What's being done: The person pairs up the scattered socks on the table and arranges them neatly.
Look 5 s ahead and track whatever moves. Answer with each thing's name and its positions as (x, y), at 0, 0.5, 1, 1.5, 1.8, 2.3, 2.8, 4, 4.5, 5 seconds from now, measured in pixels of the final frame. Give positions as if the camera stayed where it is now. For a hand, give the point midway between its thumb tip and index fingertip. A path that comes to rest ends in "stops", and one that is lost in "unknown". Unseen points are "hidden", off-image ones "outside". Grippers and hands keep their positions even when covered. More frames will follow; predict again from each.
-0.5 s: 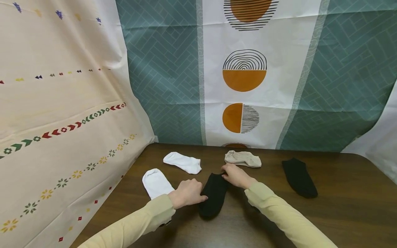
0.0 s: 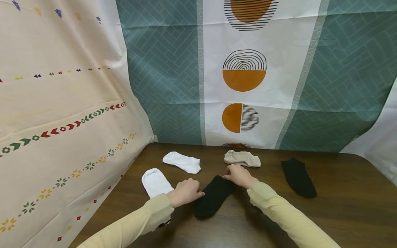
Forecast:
black ankle sock: (214, 196) (215, 196) (215, 193) (218, 190) (221, 188) (227, 187) (235, 186) (246, 188) (248, 189) (250, 191)
left hand: (198, 195) (196, 199) (193, 190) (196, 182) (199, 178) (207, 175) (213, 173) (224, 175) (225, 177) (226, 179)
right hand: (223, 177) (224, 181) (227, 183) (231, 181) (235, 180) (243, 180) (251, 180) (263, 186) (265, 187) (266, 190)

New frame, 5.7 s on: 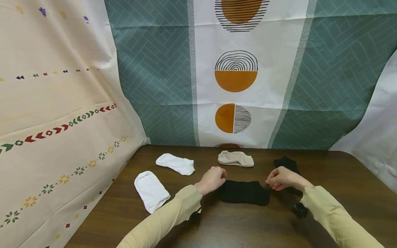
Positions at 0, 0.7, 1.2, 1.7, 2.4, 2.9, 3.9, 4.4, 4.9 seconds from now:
black ankle sock: (290, 167) (290, 167) (290, 167) (291, 174) (288, 176) (288, 174) (288, 179) stops
left hand: (224, 180) (238, 179) (254, 184) (262, 186) (273, 188) (283, 191) (278, 190) (280, 193) (277, 184)
right hand: (266, 183) (281, 175) (289, 176) (293, 182) (289, 179) (289, 174) (291, 175) (293, 167) (299, 170)

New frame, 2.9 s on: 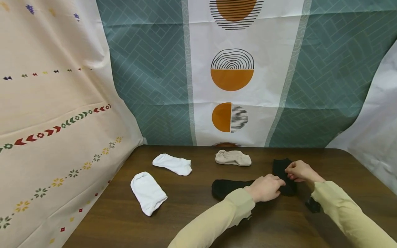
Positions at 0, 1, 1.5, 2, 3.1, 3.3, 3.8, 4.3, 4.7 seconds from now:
left hand: (281, 190) (275, 189) (278, 192) (274, 183) (272, 186) (273, 187) (274, 183) (271, 177) (268, 175)
right hand: (286, 172) (288, 173) (290, 166) (296, 168) (299, 172) stops

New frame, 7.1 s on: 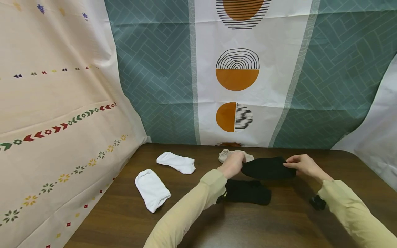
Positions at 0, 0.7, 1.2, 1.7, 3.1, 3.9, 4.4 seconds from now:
black ankle sock: (269, 168) (262, 169) (257, 171) (252, 174) (245, 185) (244, 188) (244, 189)
left hand: (241, 163) (235, 161) (232, 162) (226, 162) (219, 171) (220, 176) (220, 177)
right hand: (284, 164) (278, 167) (274, 169) (269, 172) (262, 181) (261, 184) (261, 185)

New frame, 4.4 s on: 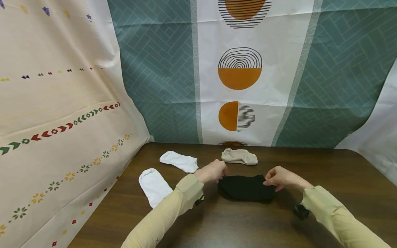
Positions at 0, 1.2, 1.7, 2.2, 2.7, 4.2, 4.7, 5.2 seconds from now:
black ankle sock: (246, 187) (246, 190) (246, 192) (245, 189) (244, 188) (240, 171) stops
left hand: (223, 176) (230, 179) (237, 188) (232, 189) (229, 189) (228, 174) stops
right hand: (263, 184) (259, 181) (255, 187) (254, 192) (252, 192) (248, 178) stops

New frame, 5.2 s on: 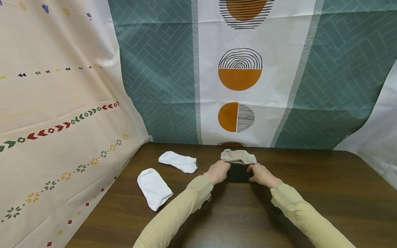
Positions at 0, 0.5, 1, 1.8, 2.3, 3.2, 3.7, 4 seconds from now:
left hand: (225, 172) (216, 165) (196, 161) (173, 160) (161, 164) (151, 170) (147, 171) (146, 172)
right hand: (247, 177) (245, 172) (233, 172) (213, 178) (203, 179) (178, 187) (169, 193) (166, 196)

